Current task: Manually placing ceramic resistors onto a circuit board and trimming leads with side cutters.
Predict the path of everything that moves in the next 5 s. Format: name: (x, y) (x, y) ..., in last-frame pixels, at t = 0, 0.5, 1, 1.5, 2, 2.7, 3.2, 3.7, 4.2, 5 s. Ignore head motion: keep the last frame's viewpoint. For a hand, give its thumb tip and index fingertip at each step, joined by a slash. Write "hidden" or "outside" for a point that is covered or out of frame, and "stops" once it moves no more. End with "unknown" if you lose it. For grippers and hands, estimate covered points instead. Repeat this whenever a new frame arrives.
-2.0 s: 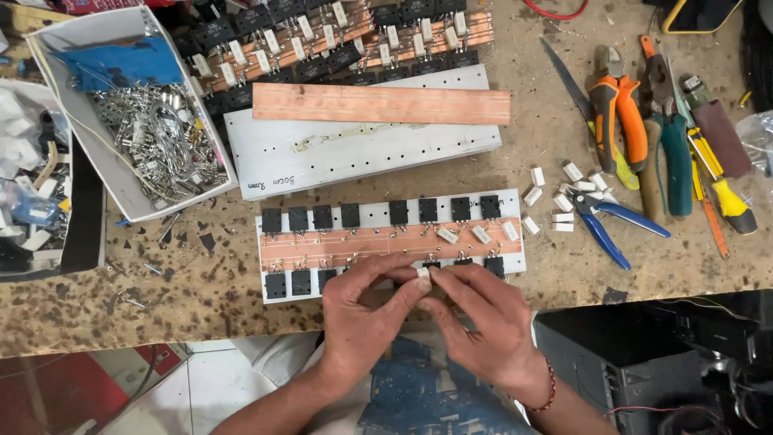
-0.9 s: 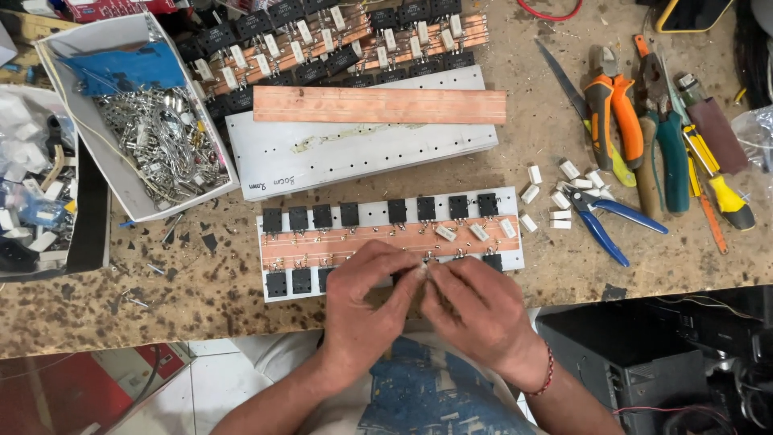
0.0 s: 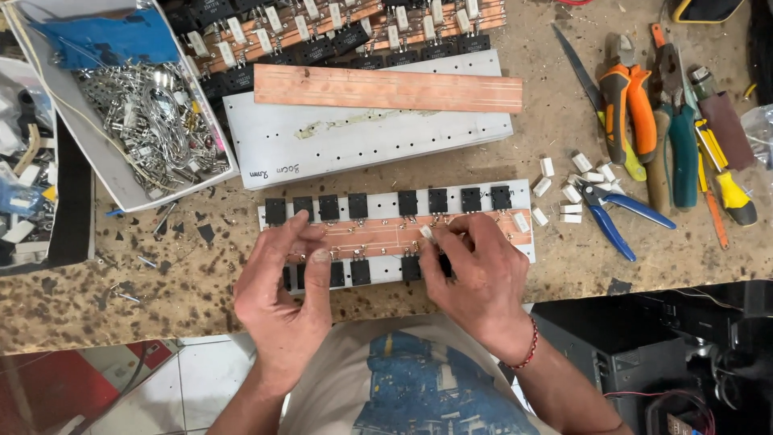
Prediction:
white ceramic resistor: (428, 234) (428, 233) (434, 236) (439, 239) (446, 242) (474, 268) (471, 267) (468, 264) (459, 264) (441, 244)
blue-handled side cutters: (606, 209) (606, 209) (606, 209) (606, 209) (616, 206) (503, 306) (490, 303) (484, 298) (473, 290) (640, 257)
left hand: (318, 248)/(305, 215) (330, 244)/(319, 213) (406, 241)/(445, 226) (427, 237)/(461, 224) (435, 234)/(451, 222) (460, 263)/(470, 254) (454, 267)/(466, 258) (445, 254)/(470, 248) (441, 255)/(460, 239) (443, 243)/(451, 221)
right hand: (429, 233)/(435, 231) (426, 231)/(435, 230) (516, 256)/(519, 247) (560, 259)/(561, 254) (609, 230)/(640, 205) (506, 327)/(479, 324) (497, 321)/(479, 333) (484, 314)/(486, 326) (475, 308)/(496, 308) (629, 263)/(628, 258)

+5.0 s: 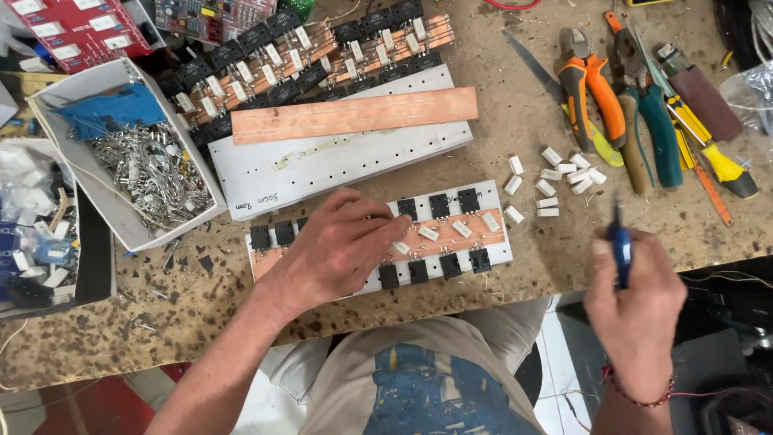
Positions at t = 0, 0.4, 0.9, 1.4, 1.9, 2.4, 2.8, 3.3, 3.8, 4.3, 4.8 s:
white ceramic resistor: (401, 248) (401, 243) (402, 242) (397, 238) stops
blue-handled side cutters: (620, 240) (618, 232) (577, 217) stops
left hand: (405, 247)/(406, 226) (397, 229)/(404, 219) (396, 230)/(407, 218) (371, 234)/(384, 208) (257, 297)/(245, 276) (274, 285)/(270, 267) (280, 280)/(274, 257) (291, 275)/(289, 259) (308, 271)/(309, 259) (362, 239)/(345, 211) (384, 233)/(404, 204)
right hand: (600, 247)/(604, 243) (603, 229)/(617, 241) (550, 218)/(588, 223) (443, 243)/(443, 236) (401, 235)/(401, 233) (393, 233)/(396, 233) (397, 234)/(399, 232) (395, 234)/(399, 233) (388, 235)/(399, 233) (391, 232)/(397, 233) (397, 230)/(399, 232)

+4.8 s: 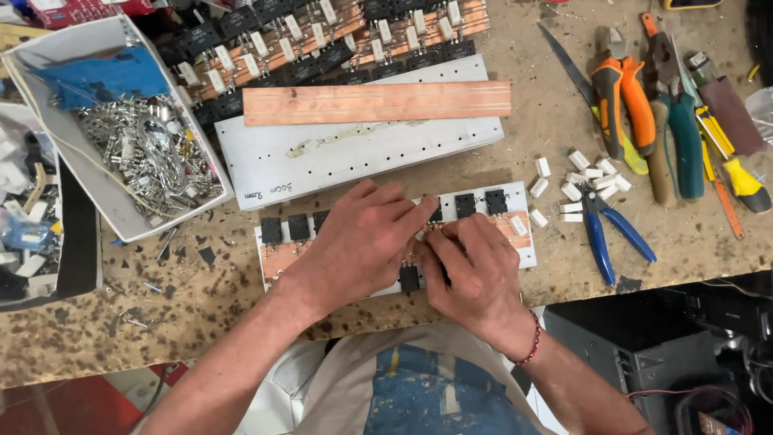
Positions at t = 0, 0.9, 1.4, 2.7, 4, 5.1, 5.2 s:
white ceramic resistor: (420, 237) hidden hidden (414, 205) (440, 267) hidden hidden
blue-handled side cutters: (604, 222) (604, 222) (604, 222) (601, 224) (491, 301) (619, 241) (634, 236)
left hand: (406, 233)/(432, 204) (398, 237)/(434, 201) (399, 237)/(428, 206) (417, 238)/(433, 209) (431, 273)/(437, 237) (427, 247)/(445, 211) (432, 241)/(446, 213)
right hand: (426, 232)/(428, 234) (428, 238)/(426, 238) (425, 241)/(425, 239) (587, 232)/(631, 217) (486, 321)/(484, 266) (611, 250)/(620, 227) (622, 241)/(653, 218)

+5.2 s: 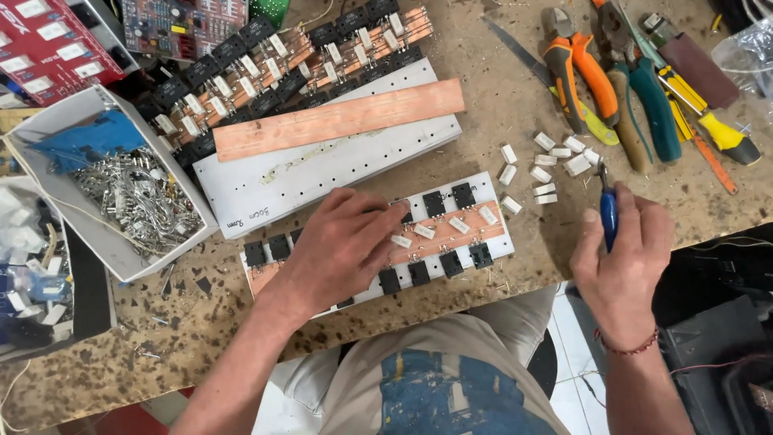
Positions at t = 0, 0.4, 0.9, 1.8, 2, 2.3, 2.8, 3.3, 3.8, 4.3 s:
blue-handled side cutters: (609, 207) (590, 197) (580, 197) (576, 192) stops
left hand: (402, 240)/(407, 212) (394, 235)/(401, 206) (397, 238)/(398, 200) (267, 329)/(227, 312) (292, 341)/(266, 323) (295, 336)/(272, 317) (307, 351)/(287, 322) (454, 365)/(453, 345) (459, 360)/(459, 339) (437, 339)/(441, 312)
right hand: (590, 213)/(619, 186) (568, 196)/(606, 177) (558, 197)/(605, 175) (400, 242)/(400, 230) (397, 241)/(399, 232) (399, 242)/(401, 236) (555, 209)/(550, 200) (596, 194)/(589, 188) (526, 206)/(520, 200) (528, 227)/(521, 216)

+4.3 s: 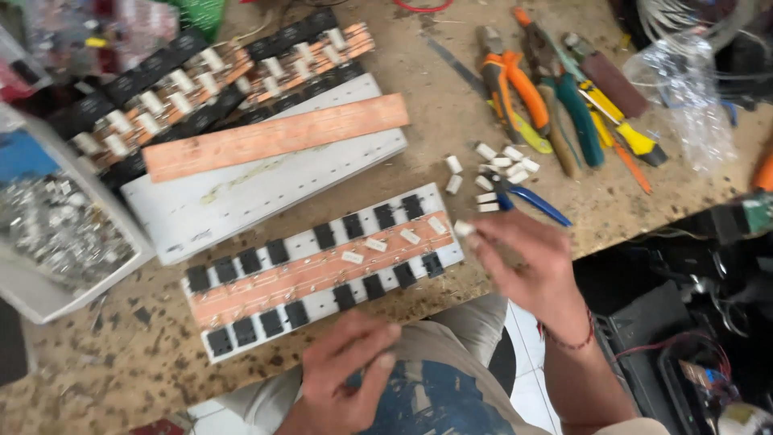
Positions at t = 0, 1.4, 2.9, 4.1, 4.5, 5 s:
white ceramic resistor: (464, 228) (339, 339) (341, 341) (361, 343) (364, 345) (345, 316)
left hand: (390, 354)/(392, 327) (328, 350)/(319, 338) (337, 349)/(315, 311) (361, 354)/(346, 314) (359, 352)/(359, 314) (337, 329)/(333, 297)
right hand: (473, 237)/(467, 226) (346, 346)/(346, 340) (353, 350)/(346, 353) (375, 343)/(369, 343) (372, 344)/(375, 345) (511, 218)/(536, 194)

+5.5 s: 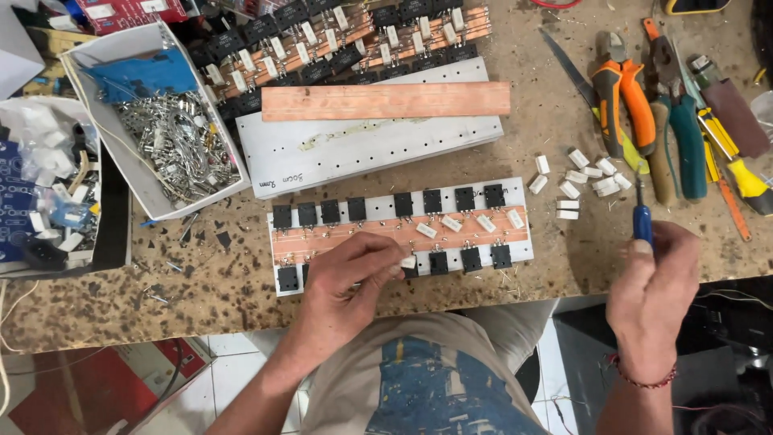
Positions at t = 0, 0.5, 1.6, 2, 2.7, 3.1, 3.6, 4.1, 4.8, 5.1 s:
white ceramic resistor: (407, 261) (429, 312) (344, 260) (330, 295) (343, 274) (345, 272) (344, 270) (344, 271) (345, 269) (343, 254)
blue-handled side cutters: (641, 219) (495, 289) (393, 285) (382, 328) (372, 317) (378, 315) (379, 314) (398, 313) (418, 309) (584, 212)
left hand: (395, 267)/(408, 256) (408, 306)/(437, 299) (336, 267)/(336, 246) (328, 299)/(329, 282) (338, 279)/(343, 262) (338, 276)/(344, 257) (337, 275)/(344, 255) (338, 278)/(340, 259) (339, 274)/(341, 254) (335, 255)/(343, 239)
right hand: (645, 248)/(653, 232) (448, 321)/(450, 301) (432, 311)/(408, 300) (401, 351)/(381, 350) (390, 337)/(386, 365) (390, 333)/(380, 353) (387, 330)/(380, 353) (398, 329)/(412, 334) (419, 331)/(427, 328) (578, 217)/(600, 241)

